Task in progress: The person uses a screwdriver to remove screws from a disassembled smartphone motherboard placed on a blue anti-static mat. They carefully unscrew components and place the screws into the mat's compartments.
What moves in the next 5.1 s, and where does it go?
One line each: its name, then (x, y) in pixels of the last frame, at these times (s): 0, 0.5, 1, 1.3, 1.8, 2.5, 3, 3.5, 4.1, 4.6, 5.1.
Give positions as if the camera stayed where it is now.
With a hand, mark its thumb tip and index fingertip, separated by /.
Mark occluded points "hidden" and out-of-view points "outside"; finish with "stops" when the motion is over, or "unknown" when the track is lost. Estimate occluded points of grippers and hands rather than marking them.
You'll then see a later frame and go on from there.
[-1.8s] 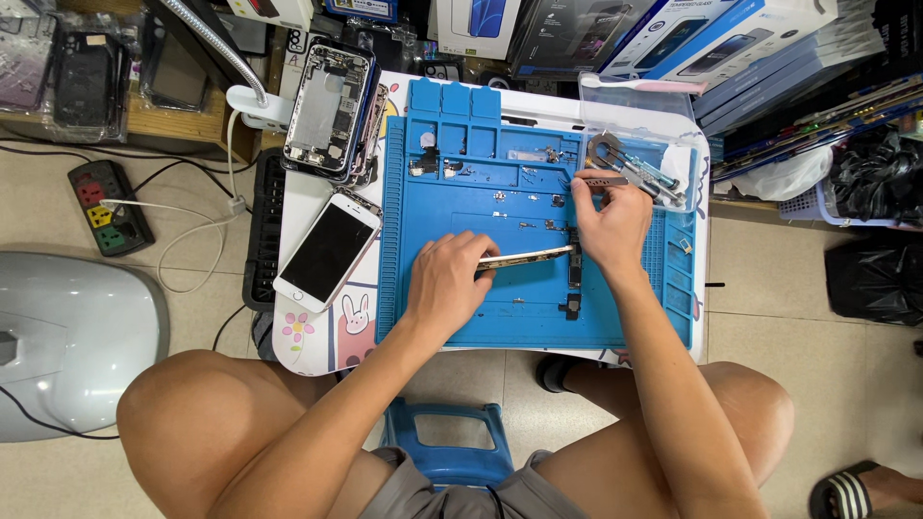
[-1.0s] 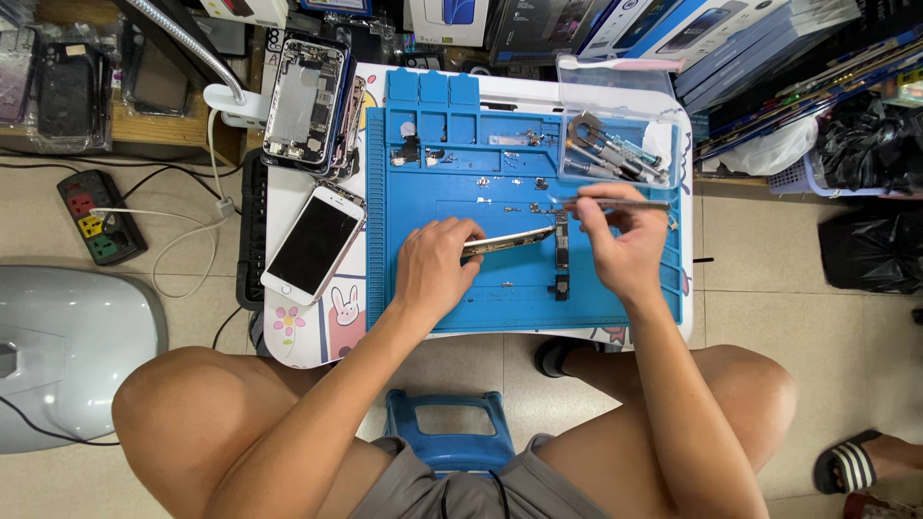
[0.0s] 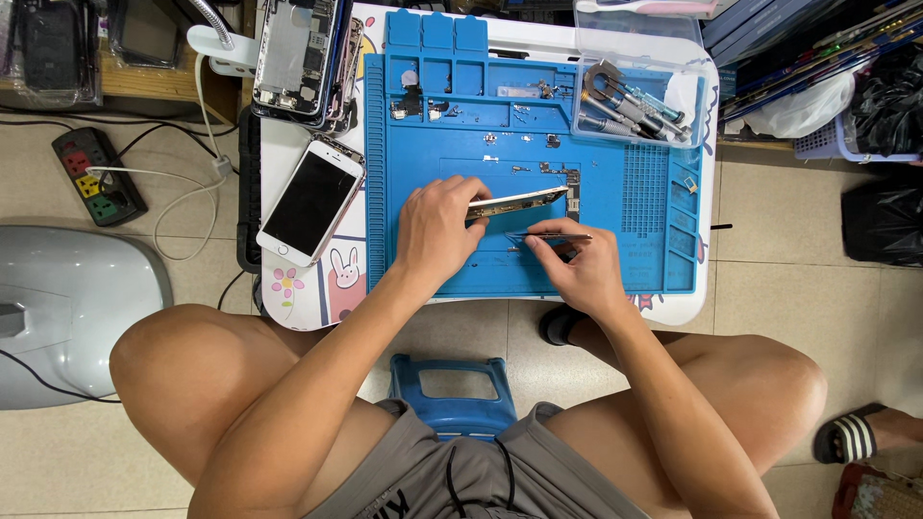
metal tweezers: (554, 236) (555, 238) (554, 238) (555, 239) (620, 127) (596, 122) (650, 157) (647, 198) (653, 228) (641, 224) (651, 233)
left hand: (480, 221)/(485, 203) (481, 223)/(486, 204) (481, 222)/(486, 205) (480, 223)/(486, 204) (479, 224)/(485, 205) (478, 220)/(485, 205) (481, 222)/(484, 201) (476, 216)/(487, 206) (479, 224)/(496, 206) (505, 228)/(503, 211) (513, 224)/(501, 222)
right hand: (534, 238)/(528, 230) (534, 240)/(530, 232) (534, 239)/(529, 232) (534, 238)/(530, 233) (594, 120)/(590, 116) (571, 118)/(567, 115) (607, 149)/(610, 135) (667, 211)/(652, 192) (655, 230)/(660, 220) (653, 240)/(658, 224) (706, 116)/(700, 109)

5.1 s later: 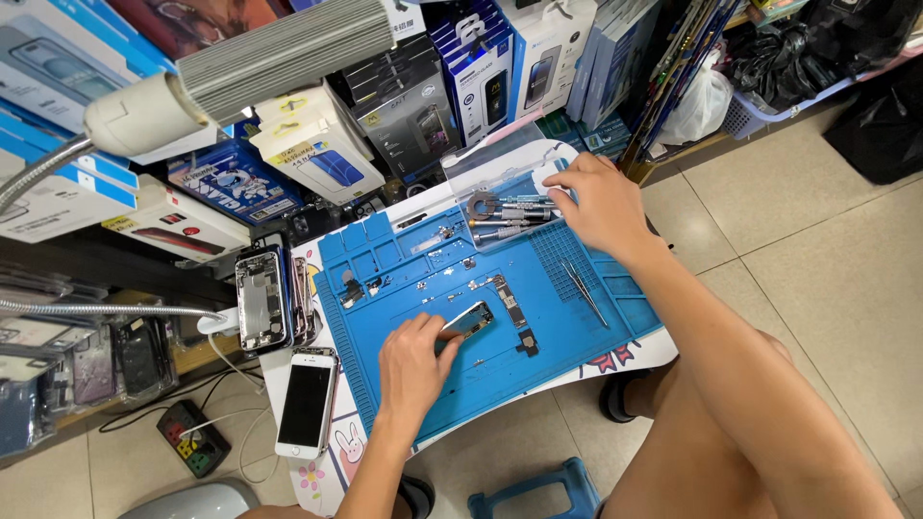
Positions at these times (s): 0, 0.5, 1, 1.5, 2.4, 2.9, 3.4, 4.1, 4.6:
opened smartphone housing: (457, 327) (464, 323) (474, 321) (475, 315) (466, 321) (465, 330) (465, 322) stops
small precision screwdriver: hidden hidden (547, 191) (568, 169) (609, 244) (532, 327) (529, 284) (473, 306) (469, 305)
left hand: (459, 341)/(446, 345) (459, 333)/(453, 339) (461, 333)/(460, 329) (454, 327)/(461, 327) (459, 335)/(453, 335) (463, 341)/(455, 338) (461, 337)/(455, 338) (443, 326)/(448, 329) (452, 328)/(447, 326)
right hand: (553, 191)/(549, 187) (539, 194)/(539, 188) (532, 201)/(540, 189) (562, 166)/(578, 158) (605, 256)/(608, 229) (503, 328)/(502, 329) (515, 280)/(518, 288) (458, 307)/(468, 308) (456, 308)/(461, 308)

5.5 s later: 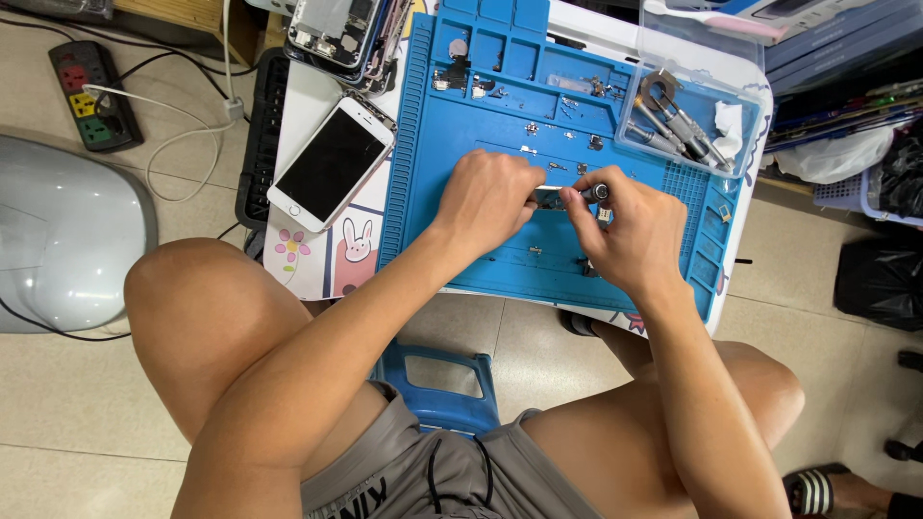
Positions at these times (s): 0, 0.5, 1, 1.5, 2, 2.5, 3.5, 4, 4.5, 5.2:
opened smartphone housing: (542, 198) (543, 196) (540, 194) (530, 195) (523, 197) (529, 196) stops
small precision screwdriver: (588, 195) (586, 189) (567, 173) (554, 180) (555, 186) hidden hidden (573, 192) stops
right hand: (573, 189)/(580, 193) (573, 181)/(580, 179) (567, 168)/(562, 153) (564, 174)/(565, 170) (564, 175)/(573, 186) (575, 176)/(571, 162) (561, 175)/(562, 168) (558, 191)/(561, 174) stops

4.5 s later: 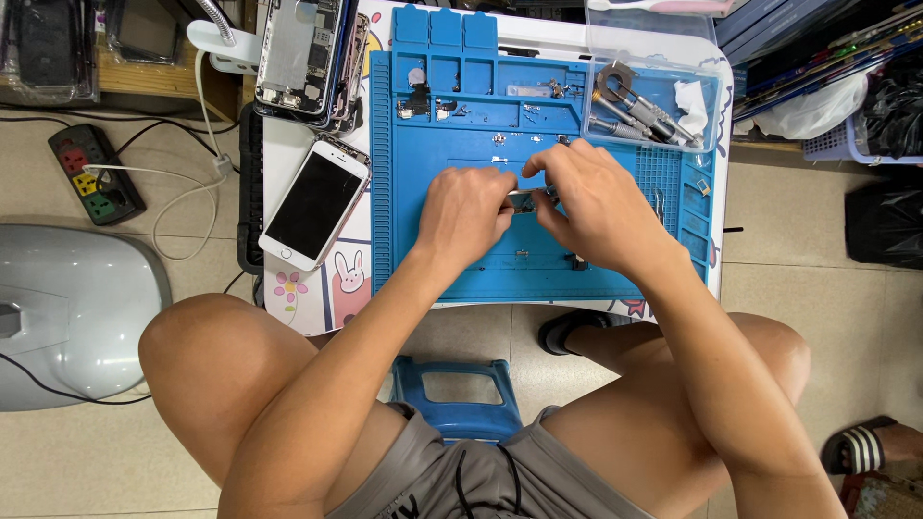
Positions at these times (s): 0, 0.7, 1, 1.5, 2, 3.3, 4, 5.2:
right hand: (539, 192)/(534, 175) (537, 189)/(535, 177) (538, 190)/(538, 179) (539, 190)/(540, 179) (538, 195)/(540, 183) (544, 199)/(548, 191) (542, 198)/(548, 194) (539, 179)/(534, 167)

